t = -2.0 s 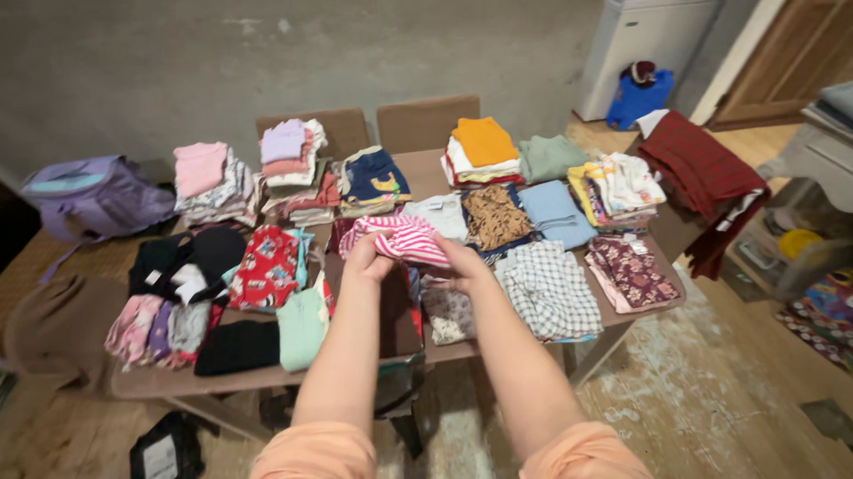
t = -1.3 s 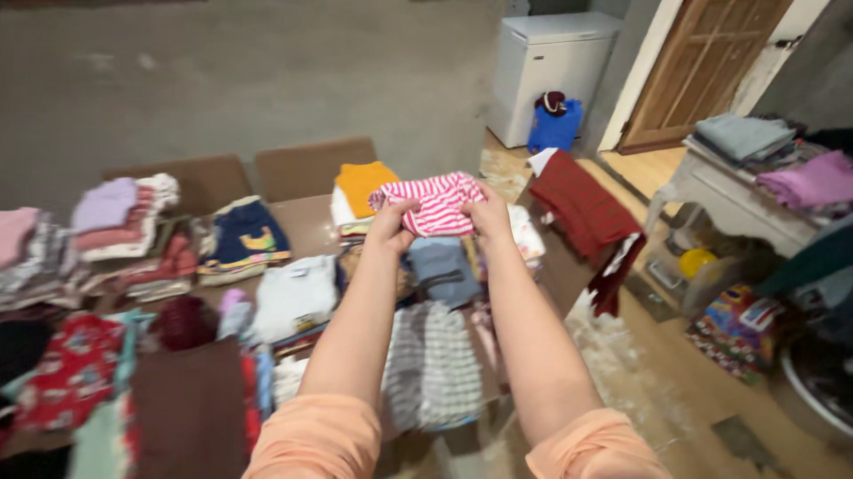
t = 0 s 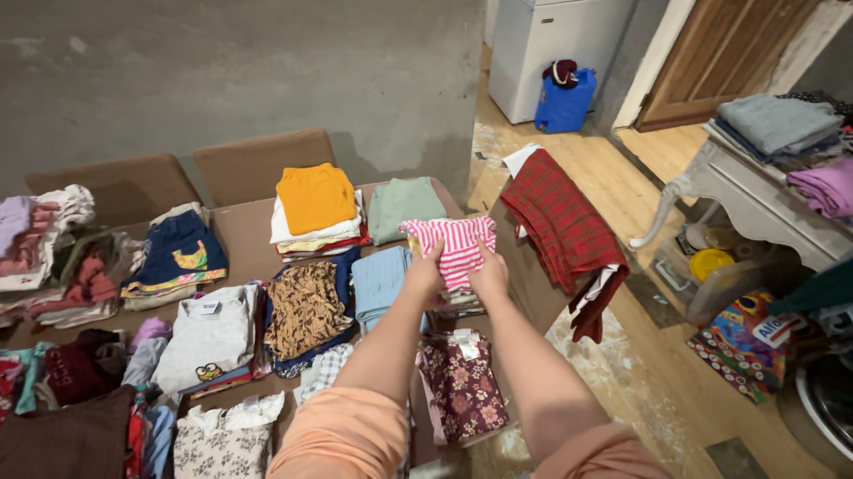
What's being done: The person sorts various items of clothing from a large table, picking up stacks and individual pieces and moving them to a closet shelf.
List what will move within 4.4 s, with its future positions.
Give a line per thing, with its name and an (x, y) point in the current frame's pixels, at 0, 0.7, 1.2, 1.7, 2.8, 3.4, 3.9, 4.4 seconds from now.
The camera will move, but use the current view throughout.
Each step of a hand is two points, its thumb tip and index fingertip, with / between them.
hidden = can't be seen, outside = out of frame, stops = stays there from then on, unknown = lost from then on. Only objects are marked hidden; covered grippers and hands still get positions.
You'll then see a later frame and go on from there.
folded brown garment: (67, 439) (67, 439) (67, 439) (67, 439) (68, 454) (42, 471) (37, 381) (201, 328)
left hand: (440, 282)/(441, 238) (435, 281)/(434, 232) (330, 305)/(315, 270) (112, 440)/(89, 407) (110, 452)/(114, 460) (53, 453)/(72, 445) (51, 366)/(74, 345) (201, 348)/(191, 317)
right hand: (471, 271)/(480, 237) (463, 274)/(460, 239) (339, 310)/(334, 266) (125, 452)/(103, 405) outside/(90, 471) (93, 451)/(126, 426) (82, 360)/(99, 310) (239, 338)/(231, 300)

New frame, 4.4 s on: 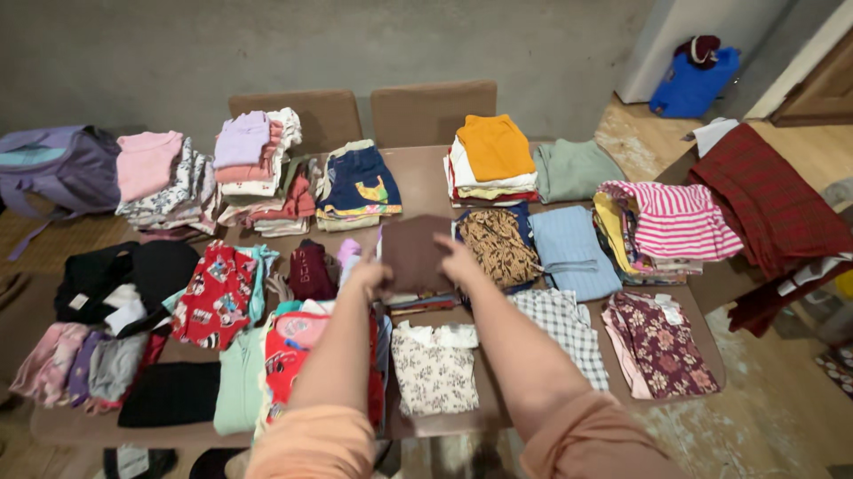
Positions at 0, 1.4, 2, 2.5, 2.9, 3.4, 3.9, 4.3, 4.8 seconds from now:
red car-print shirt: (293, 353) (323, 358) (322, 361) (319, 370) (326, 363) (362, 302) (418, 257) (411, 257) (420, 308)
left hand: (390, 274)/(375, 245) (289, 362)/(287, 357) (287, 368)/(285, 366) (294, 349)/(308, 346) (301, 330)/(308, 312) (331, 265)/(324, 242) (389, 264)/(379, 242) (379, 276)/(373, 260) (296, 349)/(295, 346)
right hand: (439, 268)/(432, 233) (338, 455)/(301, 390) (338, 416)/(310, 389) (331, 384)/(327, 360) (364, 325)/(354, 326) (405, 264)/(404, 216) (447, 246)/(442, 213) (448, 252)/(448, 230) (346, 398)/(339, 372)

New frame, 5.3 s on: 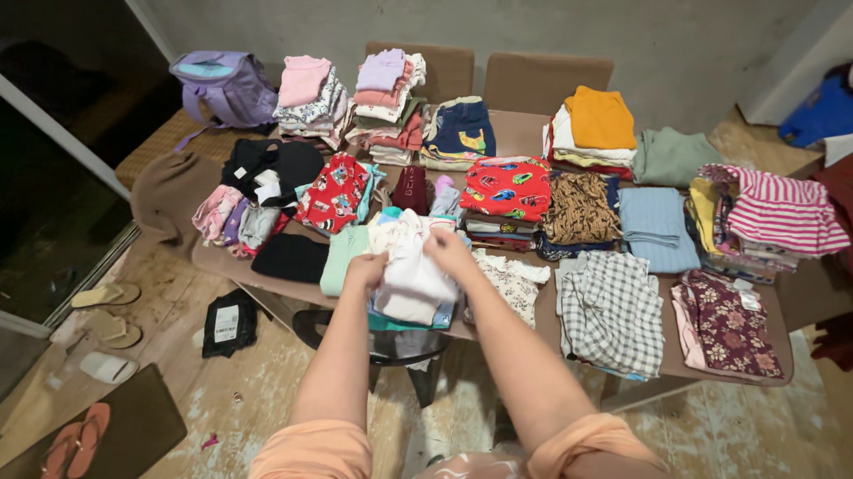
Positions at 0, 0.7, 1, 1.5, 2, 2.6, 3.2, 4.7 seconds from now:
white sleeveless undershirt: (416, 277) (418, 213) (424, 236) (460, 235) (453, 247) (464, 239) (454, 240) (470, 224)
small white garment: hidden (409, 284) (409, 284) (414, 283) (410, 283) (410, 253) (391, 235) (398, 201)
left hand: (389, 252)/(388, 261) (376, 205)/(384, 209) (369, 210)/(378, 218) (401, 281)/(386, 285) (395, 296)/(380, 293) (388, 243)/(402, 226) (373, 240)/(374, 199) (379, 221)/(354, 176)
right hand: (425, 246)/(425, 243) (478, 156)/(475, 156) (480, 167)/(475, 169) (462, 180)/(461, 182) (467, 193)/(466, 194) (484, 184)/(477, 186) (489, 178)/(483, 179) (510, 168)/(503, 166)

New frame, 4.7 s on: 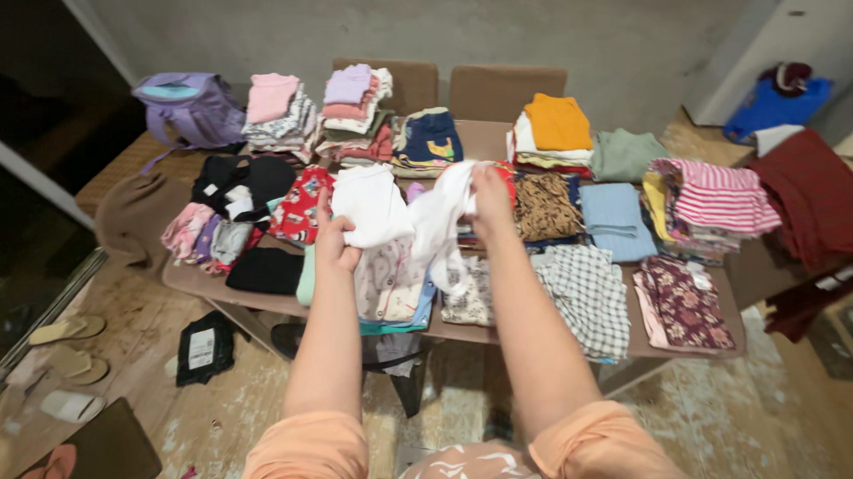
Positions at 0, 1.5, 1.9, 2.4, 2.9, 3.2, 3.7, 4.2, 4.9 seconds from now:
white sleeveless undershirt: (440, 224) (514, 280) stops
small white garment: (369, 205) (679, 230) (747, 215) (843, 193) outside outside outside (812, 195) (812, 195)
left hand: (353, 228)/(326, 187) (631, 249)/(613, 205) (708, 216)/(698, 198) (815, 193)/(815, 183) outside (829, 164)/(831, 170) (749, 176)/(755, 178) (735, 163)/(726, 178) (563, 213)/(541, 209)
right hand: (475, 172)/(469, 171) (687, 243)/(680, 213) (752, 231)/(759, 198) (839, 201)/outside outside outside outside outside (609, 221)/(605, 181)

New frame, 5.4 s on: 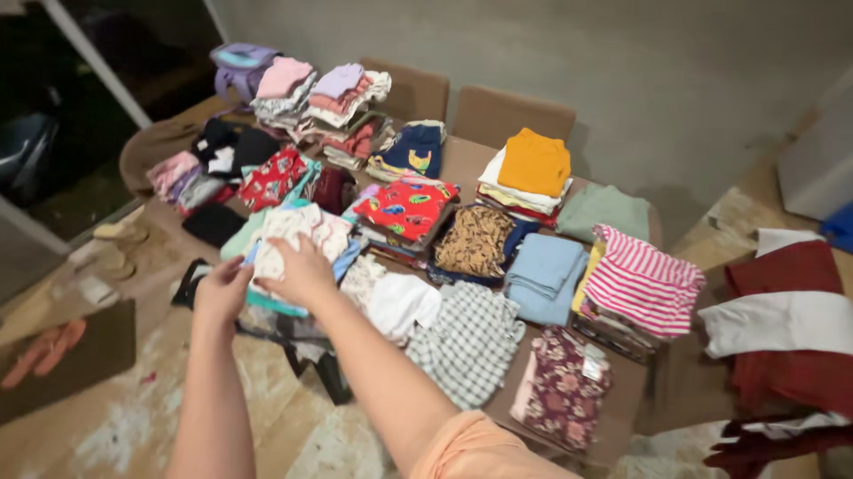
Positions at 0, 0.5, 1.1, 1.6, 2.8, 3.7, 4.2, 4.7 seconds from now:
small light grey garment: hidden hidden (183, 180) (193, 187) (259, 183) (493, 251) (678, 271) (790, 311)
left hand: (250, 269)/(242, 260) (191, 221)/(186, 213) (171, 203)/(170, 200) (171, 198)/(175, 197) (266, 175)/(277, 164) (500, 219)/(500, 217) (659, 226)/(657, 231) (734, 260)/(726, 265)
right hand: (259, 282)/(273, 235) (197, 235)/(205, 196) (189, 201)/(195, 181) (198, 206)/(204, 192) (270, 175)/(281, 177) (506, 250)/(507, 249) (746, 285)/(735, 288) outside

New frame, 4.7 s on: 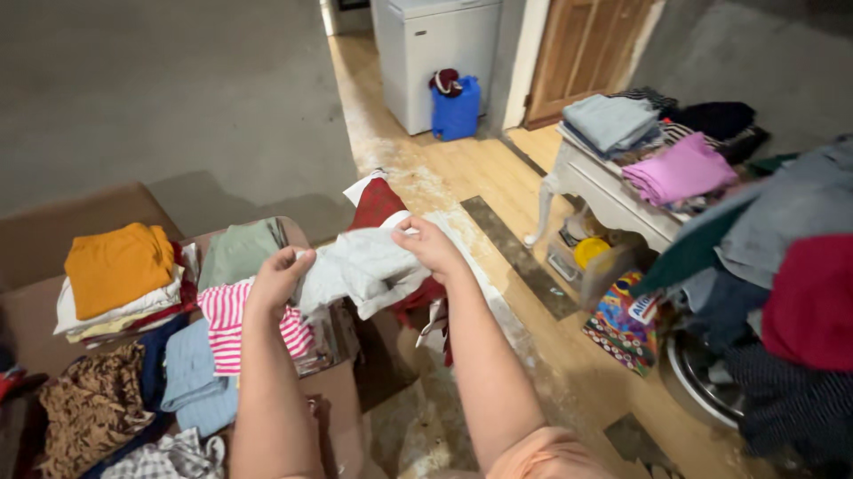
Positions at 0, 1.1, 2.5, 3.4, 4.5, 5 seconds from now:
small light grey garment: (363, 269) (395, 234) (406, 239) stops
left hand: (312, 254)/(313, 261) (350, 268)/(330, 255) (239, 364)/(221, 354) outside (68, 347)/(68, 336) (134, 303)/(128, 285)
right hand: (392, 238)/(395, 237) (413, 244)/(408, 223) (276, 376)/(259, 330) outside (117, 373)/(109, 347) (127, 357)/(124, 335)

